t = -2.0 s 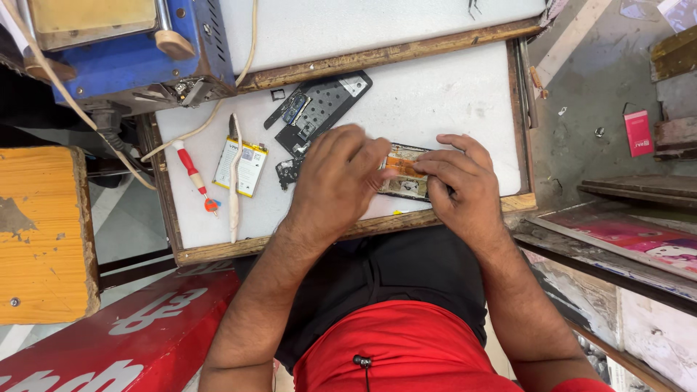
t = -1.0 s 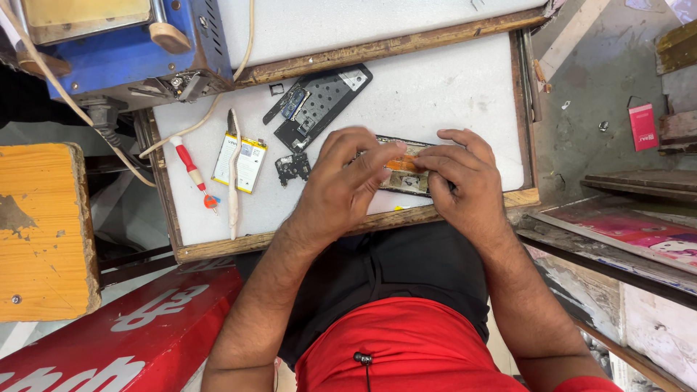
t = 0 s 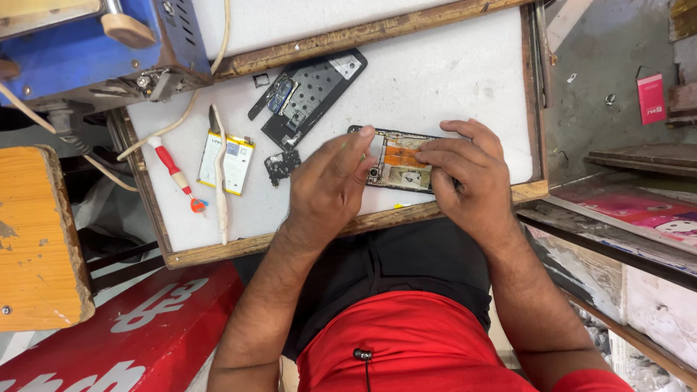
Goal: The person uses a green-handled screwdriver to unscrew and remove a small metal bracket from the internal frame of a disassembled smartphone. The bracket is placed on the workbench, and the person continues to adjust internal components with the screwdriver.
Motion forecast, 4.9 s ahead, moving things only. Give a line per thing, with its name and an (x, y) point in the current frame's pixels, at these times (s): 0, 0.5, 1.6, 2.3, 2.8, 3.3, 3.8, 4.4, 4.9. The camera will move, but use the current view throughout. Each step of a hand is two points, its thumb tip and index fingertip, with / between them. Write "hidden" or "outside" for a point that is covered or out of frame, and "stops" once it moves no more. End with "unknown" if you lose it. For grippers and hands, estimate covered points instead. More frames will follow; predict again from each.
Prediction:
green-handled screwdriver: hidden (348, 157) hidden hidden (327, 151) (329, 151) hidden hidden hidden
left hand: (376, 159)/(371, 129) (370, 168)/(342, 144) (371, 180)/(382, 161) (417, 203)/(413, 178) (349, 155)/(319, 134) (357, 154)/(324, 134) (382, 172)/(391, 147) (350, 165)/(368, 129) (362, 171)/(380, 140)
right hand: (440, 167)/(422, 157) (439, 170)/(421, 161) (440, 169)/(423, 161) (468, 212)/(453, 200) (426, 161)/(408, 150) stops

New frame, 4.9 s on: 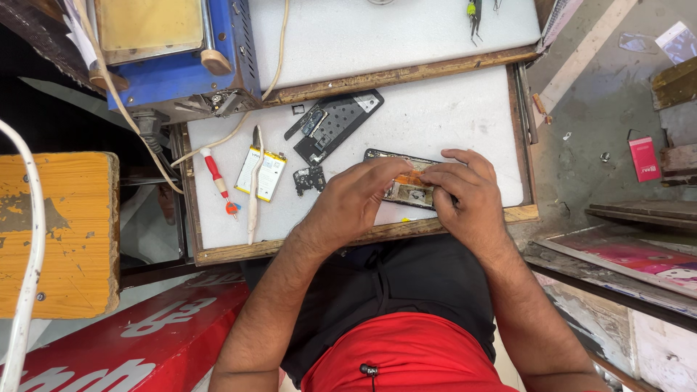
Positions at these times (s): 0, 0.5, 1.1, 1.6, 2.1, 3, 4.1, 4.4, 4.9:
green-handled screwdriver: hidden hidden hidden hidden hidden hidden (266, 198) (299, 188) (260, 189)
small black bracket plate: (309, 180) (309, 180) (309, 180) (309, 180) (309, 180) (309, 180) (309, 180) (314, 189) (293, 202)
left hand: (388, 186)/(406, 159) (397, 180)/(417, 148) (393, 186)/(417, 164) (389, 183)/(416, 160) (418, 199)/(438, 181) (399, 203)/(421, 184) (284, 205)/(266, 174) (313, 203)/(293, 176) (273, 192)/(264, 170)
right hand: (442, 186)/(426, 177) (443, 185)/(428, 175) (444, 185)/(430, 175) (444, 187)/(430, 176) (464, 214)/(450, 201) (455, 208)/(441, 195) (440, 190)/(425, 180) (444, 189)/(427, 179) (445, 187)/(429, 180)

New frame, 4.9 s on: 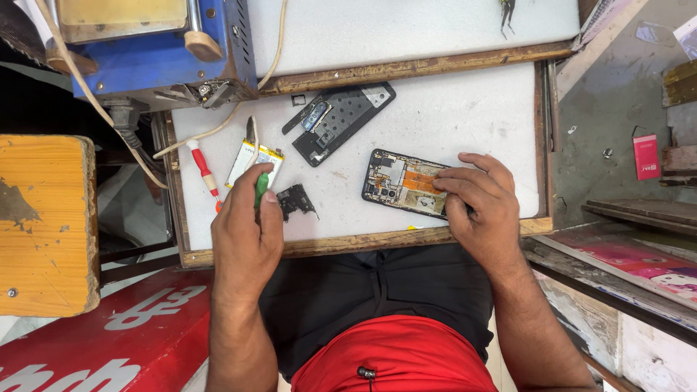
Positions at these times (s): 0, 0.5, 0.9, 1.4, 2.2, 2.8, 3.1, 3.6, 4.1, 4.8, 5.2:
green-handled screwdriver: (261, 187) (317, 143) (384, 176) (386, 174) hidden hidden (368, 178) (219, 213) (270, 203) (336, 189) (342, 182)
left hand: (275, 192)/(266, 167) (326, 147)/(318, 126) (397, 185)/(383, 156) (403, 182)/(384, 157) (410, 190)/(417, 172) (403, 195)/(428, 183) (367, 178)/(367, 160) (230, 211)/(219, 186) (312, 213)/(318, 181) (320, 197)/(317, 180) (345, 199)/(334, 175)
right hand: (456, 191)/(441, 183) (459, 192)/(444, 183) (457, 193)/(442, 186) (458, 195)/(443, 186) (459, 190)/(443, 184) (458, 191)/(443, 183) (458, 190)/(442, 182) (463, 189)/(448, 179) (461, 185)/(448, 176) (479, 151)/(475, 133) (458, 129)/(464, 123)

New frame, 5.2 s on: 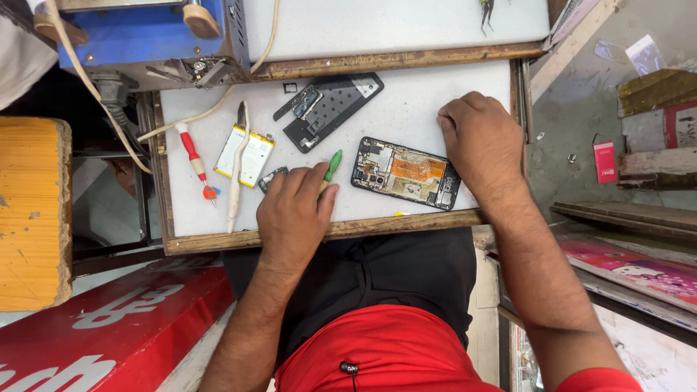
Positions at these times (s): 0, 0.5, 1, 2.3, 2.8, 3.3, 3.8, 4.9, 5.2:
green-handled screwdriver: (330, 172) (298, 175) (376, 184) (342, 166) (325, 216) (368, 213) (375, 211) (358, 209) (361, 212)
left hand: (333, 190)/(322, 165) (308, 183)/(283, 156) (370, 197)/(374, 162) (345, 179)/(348, 158) (342, 223)/(306, 208) (386, 220)/(357, 193) (392, 215)/(363, 198) (385, 212)/(347, 195) (385, 215)/(348, 197)
right hand: (442, 121)/(448, 116) (441, 165)/(444, 162) (422, 183)/(430, 182) (425, 184)/(428, 183) (392, 211)/(400, 208) (387, 211)/(397, 205) (388, 209)/(396, 202) (385, 210)/(395, 201) (382, 210)/(393, 193)

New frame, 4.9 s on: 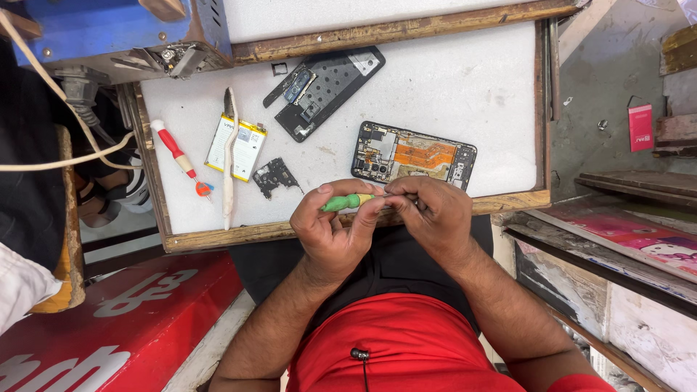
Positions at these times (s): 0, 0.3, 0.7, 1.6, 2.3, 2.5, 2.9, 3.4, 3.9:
green-handled screwdriver: (348, 201) (352, 205) (310, 168) (320, 150) (314, 153) (332, 148) (337, 147) (342, 144) (344, 143)
left hand: (381, 202)/(334, 187) (381, 204)/(334, 189) (337, 166)/(291, 155) (335, 154)/(301, 128) (333, 159)/(295, 133) (349, 155)/(314, 126) (352, 154)/(318, 122) (359, 152)/(327, 119) (359, 150)/(330, 118)
right hand: (384, 197)/(395, 187) (382, 197)/(392, 178) (387, 191)/(399, 162) (419, 184)/(420, 178) (429, 169)/(426, 157) (409, 178)/(404, 153) (404, 179)/(396, 160) stops

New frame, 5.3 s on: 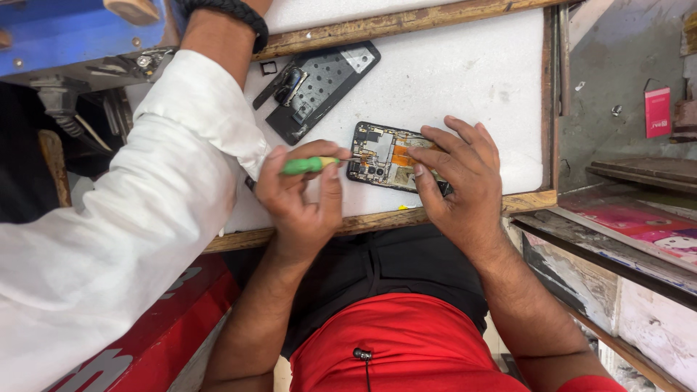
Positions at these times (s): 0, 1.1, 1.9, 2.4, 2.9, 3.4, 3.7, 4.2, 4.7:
green-handled screwdriver: (311, 164) (314, 160) (314, 150) (310, 142) (322, 141) (329, 143) (340, 149) (350, 151) hidden
left hand: (331, 162)/(285, 147) (332, 162)/(295, 143) (332, 156)/(292, 132) (330, 148)/(291, 123) (339, 146)/(305, 119) (344, 149)/(315, 128) (352, 152)/(331, 136) (358, 156)/(341, 139) (357, 158)/(342, 142)
right hand: (418, 166)/(412, 152) (415, 169)/(409, 157) (395, 182)/(389, 160) (392, 176)/(374, 149) (392, 176)/(376, 149) (391, 175)/(376, 148) stops

